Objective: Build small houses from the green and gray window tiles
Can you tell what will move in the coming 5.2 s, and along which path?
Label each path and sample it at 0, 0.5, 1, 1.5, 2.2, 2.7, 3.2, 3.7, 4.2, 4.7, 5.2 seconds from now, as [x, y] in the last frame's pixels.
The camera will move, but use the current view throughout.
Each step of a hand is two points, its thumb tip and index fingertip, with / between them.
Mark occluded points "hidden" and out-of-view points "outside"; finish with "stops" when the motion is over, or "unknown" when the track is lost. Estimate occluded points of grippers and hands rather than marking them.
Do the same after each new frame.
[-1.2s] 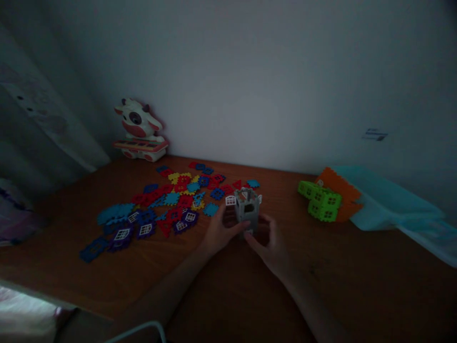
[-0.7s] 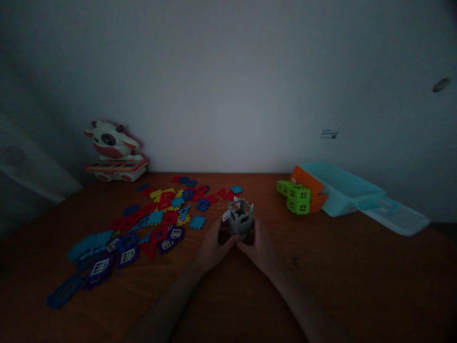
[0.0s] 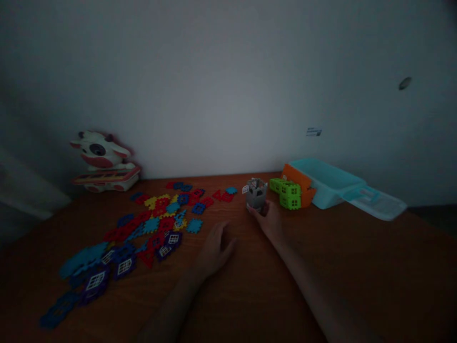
gray tile house: [256, 194] [264, 187] stops
left hand: [234, 240]/[231, 222] [236, 245]/[236, 228] [236, 249]/[236, 236] [236, 248]/[236, 236] [224, 240]/[223, 232] [217, 233]/[204, 225] [218, 234]/[209, 221] [216, 233]/[204, 220] [210, 230]/[193, 224] [211, 239]/[204, 225] [191, 258]/[185, 242]
right hand: [250, 207]/[259, 202] [258, 198]/[271, 195] [244, 218]/[242, 207] [247, 203]/[251, 192] [243, 226]/[240, 223] [241, 228]/[238, 228] [241, 227]/[239, 227] [240, 228]/[239, 228] [240, 228]/[239, 227] [240, 228]/[240, 227] [231, 235]/[230, 235]

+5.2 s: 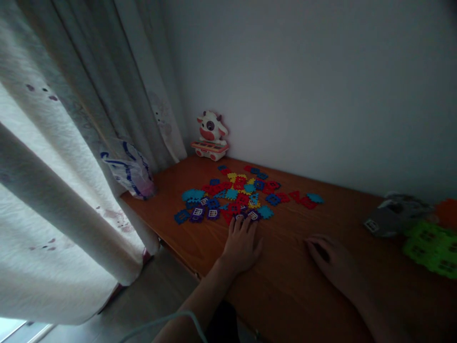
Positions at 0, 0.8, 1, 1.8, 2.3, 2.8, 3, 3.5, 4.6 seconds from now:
purple window tile: [253, 216] [272, 241] [273, 241] [284, 256] [297, 255] [296, 254] stops
purple window tile: [240, 218] hidden hidden [270, 235] [283, 234] stops
purple window tile: [213, 213] [213, 213] [213, 213] [213, 213] [213, 213] [213, 213] [213, 213] [213, 213] [259, 249]
purple window tile: [198, 213] [198, 213] [198, 213] [198, 213] [198, 213] [198, 213] [198, 213] hidden [248, 259]
purple window tile: [204, 202] [204, 202] [204, 202] [204, 202] [204, 202] [204, 202] [204, 202] [204, 202] [246, 233]
left hand: [262, 238]/[258, 222] [262, 230]/[261, 219] [257, 222]/[253, 211] [265, 240]/[269, 226] [275, 228]/[277, 216] [262, 221]/[263, 211] [251, 228]/[252, 216] [220, 218]/[213, 207] [255, 262]/[258, 248]
right hand: [309, 244]/[305, 243] [275, 260]/[266, 244] [278, 257]/[271, 248] [276, 258]/[270, 243] [285, 255]/[281, 240] [286, 252]/[283, 239] [288, 252]/[285, 239] [288, 252]/[286, 239] [288, 248]/[289, 238]

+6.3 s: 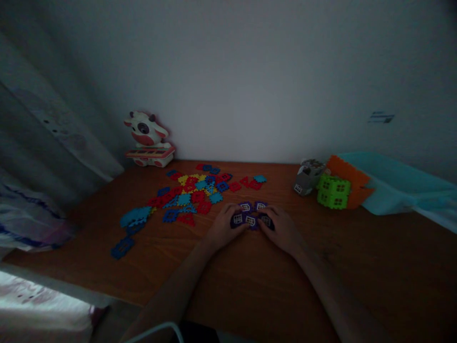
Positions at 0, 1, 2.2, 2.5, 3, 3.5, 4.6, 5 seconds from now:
purple window tile: [266, 220] hidden [268, 220] [258, 214] stops
purple window tile: [238, 219] [236, 223] [236, 214] [240, 215] [244, 216] [247, 218] stops
left hand: [247, 224]/[244, 210] [248, 232]/[248, 214] [242, 216]/[237, 207] [244, 217]/[239, 212] stops
right hand: [260, 219]/[258, 213] [256, 225]/[247, 215] [261, 215]/[259, 210] [260, 215]/[258, 209] [261, 215]/[258, 207] [254, 222]/[255, 223] [252, 224]/[254, 226] [248, 231]/[251, 213]

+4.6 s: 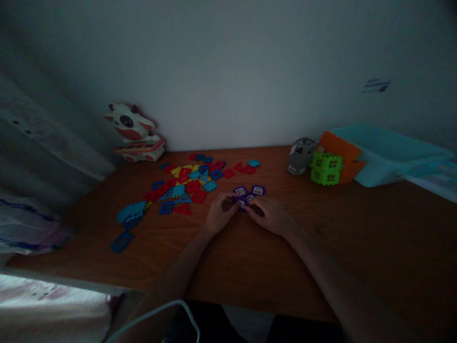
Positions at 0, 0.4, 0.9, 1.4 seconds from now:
purple window tile: [241, 204] [242, 204] [233, 199] [228, 196]
left hand: [240, 203]/[238, 197] [241, 203]/[237, 200] [238, 199]/[235, 196] [234, 194]/[233, 194]
right hand: [247, 208]/[249, 209] [244, 215]/[245, 197] [245, 213]/[245, 203] [246, 212]/[247, 210]

